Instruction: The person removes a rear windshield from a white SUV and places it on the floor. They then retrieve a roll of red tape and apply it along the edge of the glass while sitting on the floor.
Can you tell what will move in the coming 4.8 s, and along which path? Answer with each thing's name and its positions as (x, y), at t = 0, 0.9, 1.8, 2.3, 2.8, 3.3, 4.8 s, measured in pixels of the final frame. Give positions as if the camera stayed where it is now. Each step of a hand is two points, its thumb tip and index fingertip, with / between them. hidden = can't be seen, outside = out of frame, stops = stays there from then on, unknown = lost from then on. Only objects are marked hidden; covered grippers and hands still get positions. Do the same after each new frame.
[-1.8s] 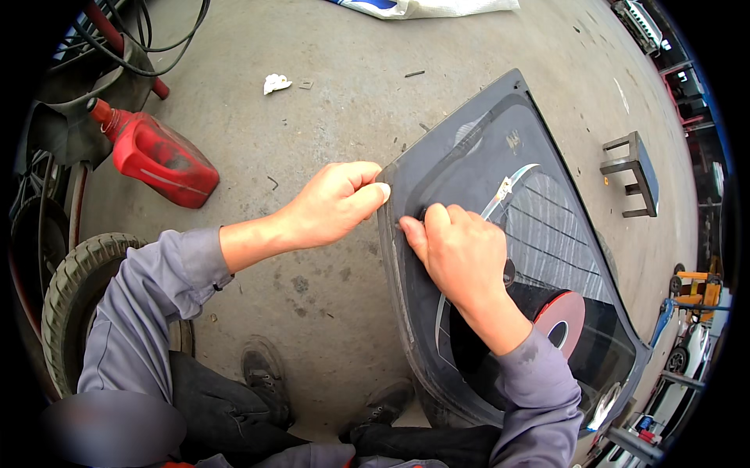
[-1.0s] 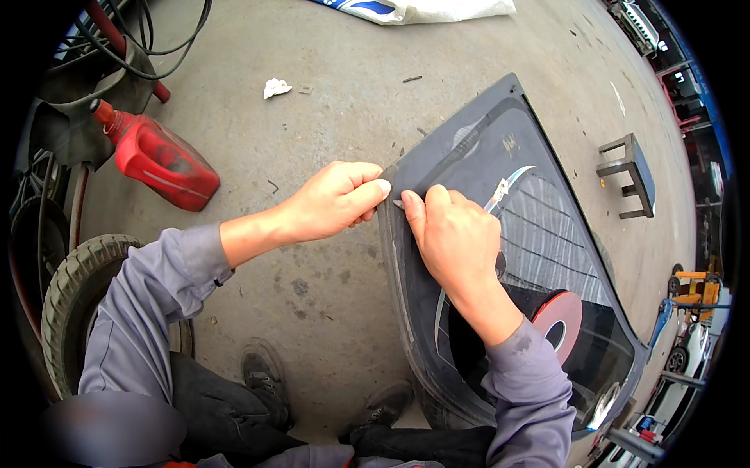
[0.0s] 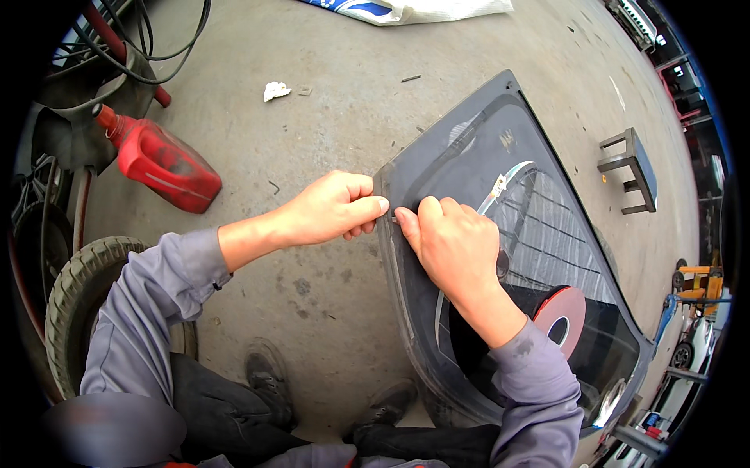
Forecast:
small knife with a pointed blade: (396, 220) (396, 227) (399, 225) (407, 221) (405, 203) (399, 192) (397, 194)
short black rubber strip: hidden hidden (392, 218) (393, 207) (399, 177) (403, 174) (402, 157)
left hand: (386, 203)/(366, 220) (385, 205)/(370, 219) (381, 213)/(388, 207) (386, 205)/(386, 203) (390, 179)/(391, 180) (396, 176)/(398, 177) (397, 166)/(397, 168)
right hand: (401, 216)/(436, 233) (402, 226)/(438, 234) (405, 218)/(438, 230) (411, 215)/(444, 231) (412, 200)/(443, 218) (406, 186)/(438, 202) (404, 188)/(431, 209)

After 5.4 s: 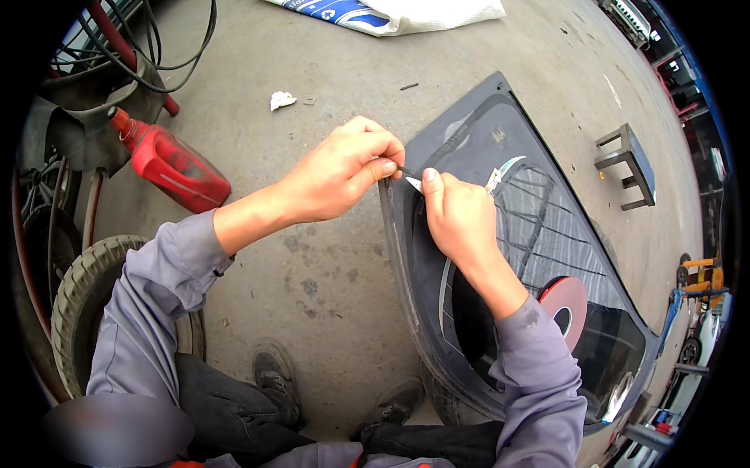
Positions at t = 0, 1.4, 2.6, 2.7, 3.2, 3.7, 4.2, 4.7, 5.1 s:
small knife with a pointed blade: (416, 184) (404, 186) (449, 190) (443, 196) (434, 199) (444, 195) (417, 208) (398, 196) (398, 195)
left hand: (393, 168)/(396, 166) (403, 165)/(404, 164) (291, 136)/(294, 134) (288, 166)/(289, 165) (380, 183)/(370, 169) (381, 179)/(373, 175) (386, 170)/(374, 166) stops
right hand: (422, 175)/(437, 198) (409, 174)/(435, 185) (464, 182)/(471, 209) (459, 187)/(470, 213) (448, 191)/(465, 218) (453, 200)/(470, 220) (425, 221)/(438, 219) (391, 215)/(422, 220) (391, 213)/(421, 219)

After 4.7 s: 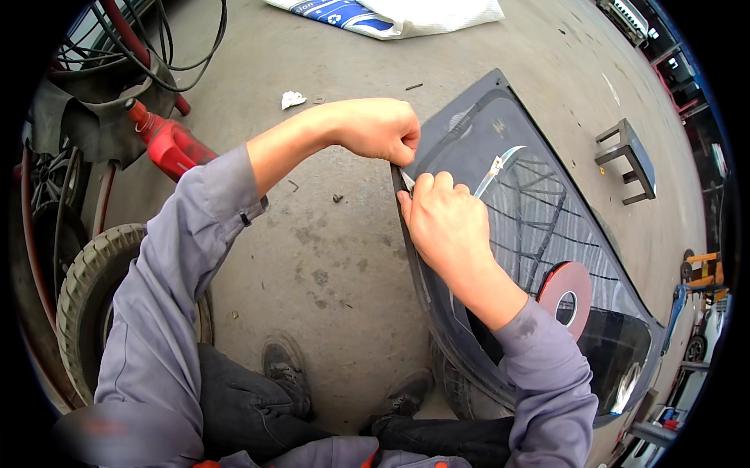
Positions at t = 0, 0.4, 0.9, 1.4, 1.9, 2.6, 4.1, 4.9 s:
small knife with a pointed blade: (408, 181) (408, 180) (428, 189) (410, 169) (405, 171) (403, 174) (418, 202) (404, 194)
left hand: (401, 158)/(390, 156) (399, 157)/(388, 156) (398, 158)/(384, 159) (394, 165)/(384, 165) (389, 169)/(381, 171) (385, 170)/(378, 172) (404, 184)/(388, 203) (398, 184)/(388, 203)
right hand: (401, 199)/(430, 203) (401, 198)/(430, 203) (419, 194)/(444, 201) (418, 173)/(432, 184) (412, 176)/(431, 181) (416, 182)/(434, 186) (428, 204)/(449, 206) (415, 192)/(443, 199)

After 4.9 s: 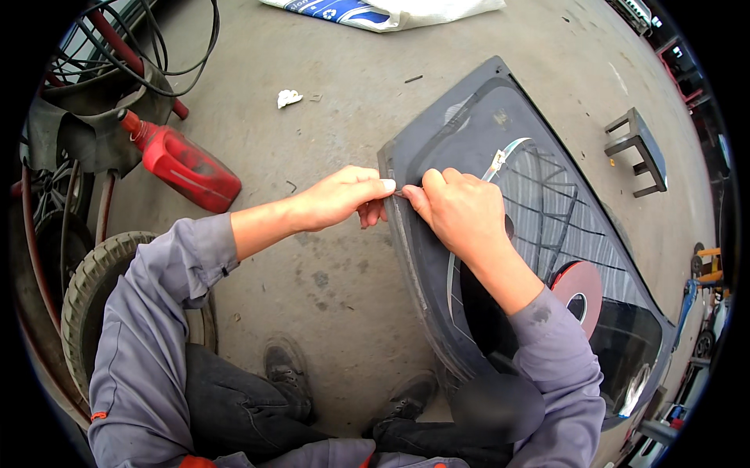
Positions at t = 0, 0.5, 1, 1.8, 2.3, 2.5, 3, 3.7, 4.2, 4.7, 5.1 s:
small knife with a pointed blade: (400, 193) (400, 196) (401, 202) (403, 204) (403, 200) (401, 204) (402, 211) (404, 209) (402, 217) (404, 226) (406, 228)
left hand: (393, 183)/(384, 204) (392, 188)/(386, 197) (394, 190)/(387, 199) (397, 193)/(391, 203) (394, 193)/(386, 205) (394, 193)/(382, 205) (395, 194)/(381, 205) (395, 204)/(379, 219) (394, 206)/(368, 224) stops
right hand: (412, 191)/(442, 198) (410, 198)/(442, 198) (411, 204)/(441, 199) (412, 204)/(445, 203) (411, 202)/(444, 202) (411, 206)/(444, 206) (410, 213)/(442, 210) (411, 212)/(444, 211) (412, 219)/(445, 217) (414, 228)/(447, 224) unknown

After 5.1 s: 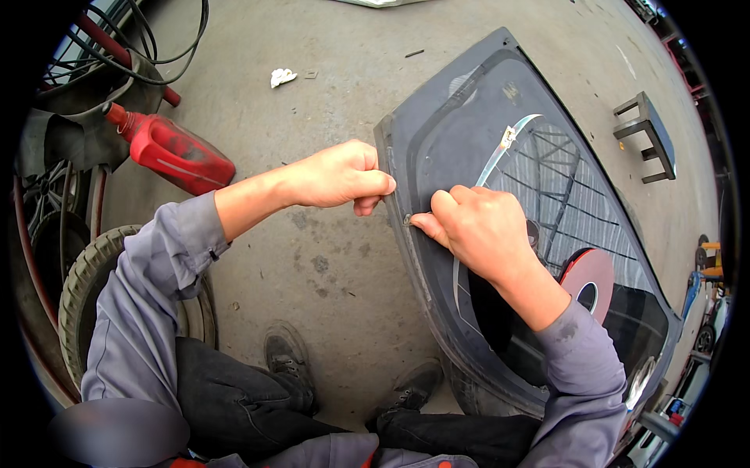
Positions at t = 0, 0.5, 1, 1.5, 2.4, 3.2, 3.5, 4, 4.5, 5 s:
small knife with a pointed blade: (408, 211) (410, 213) (409, 219) (418, 221) (422, 217) (431, 211) (422, 215) (409, 219) stops
thin dark strip of old adhesive: (407, 218) (407, 218) (407, 218) (409, 218) (414, 219) (407, 233) (398, 229) (396, 222) (401, 220) (404, 217)
left hand: (388, 187)/(369, 206) (395, 199)/(370, 216) (399, 212)/(373, 232) (399, 210)/(407, 195) (396, 225)/(398, 220) (391, 228)/(399, 226) (382, 231)/(390, 224) (389, 229)/(387, 228) (392, 225)/(387, 225) (394, 222)/(390, 224)

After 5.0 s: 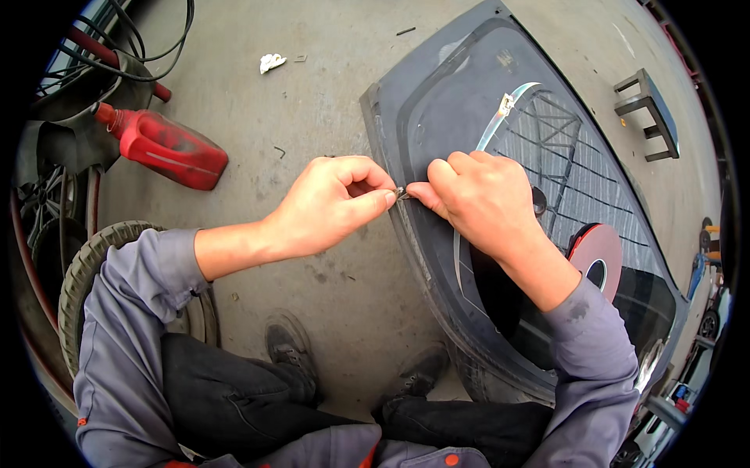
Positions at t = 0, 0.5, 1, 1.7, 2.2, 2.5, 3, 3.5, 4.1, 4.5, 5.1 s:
small knife with a pointed blade: (405, 194) (408, 202) (411, 213) (414, 229) (419, 233) (423, 235) (460, 212) outside (502, 459) (534, 440) (458, 336)
thin dark strip of old adhesive: (398, 192) (397, 194) (395, 201) (395, 209) (414, 215) (417, 225) (428, 249) hidden hidden hidden hidden
left hand: (388, 197)/(384, 200) (387, 196)/(384, 198) (386, 198)/(383, 200) (383, 198)/(379, 201) (387, 225)/(409, 208) (402, 239)/(412, 219) (413, 249)/(414, 242) (374, 338)/(371, 326) (367, 311)/(366, 302) (329, 312)/(327, 308) (367, 293)/(374, 293)
right hand: (417, 192)/(456, 191) (417, 199)/(457, 195) (421, 209)/(460, 206) (424, 226)/(462, 220) (434, 229)/(477, 230) (437, 228)/(481, 240) (467, 212)/(511, 219) unknown

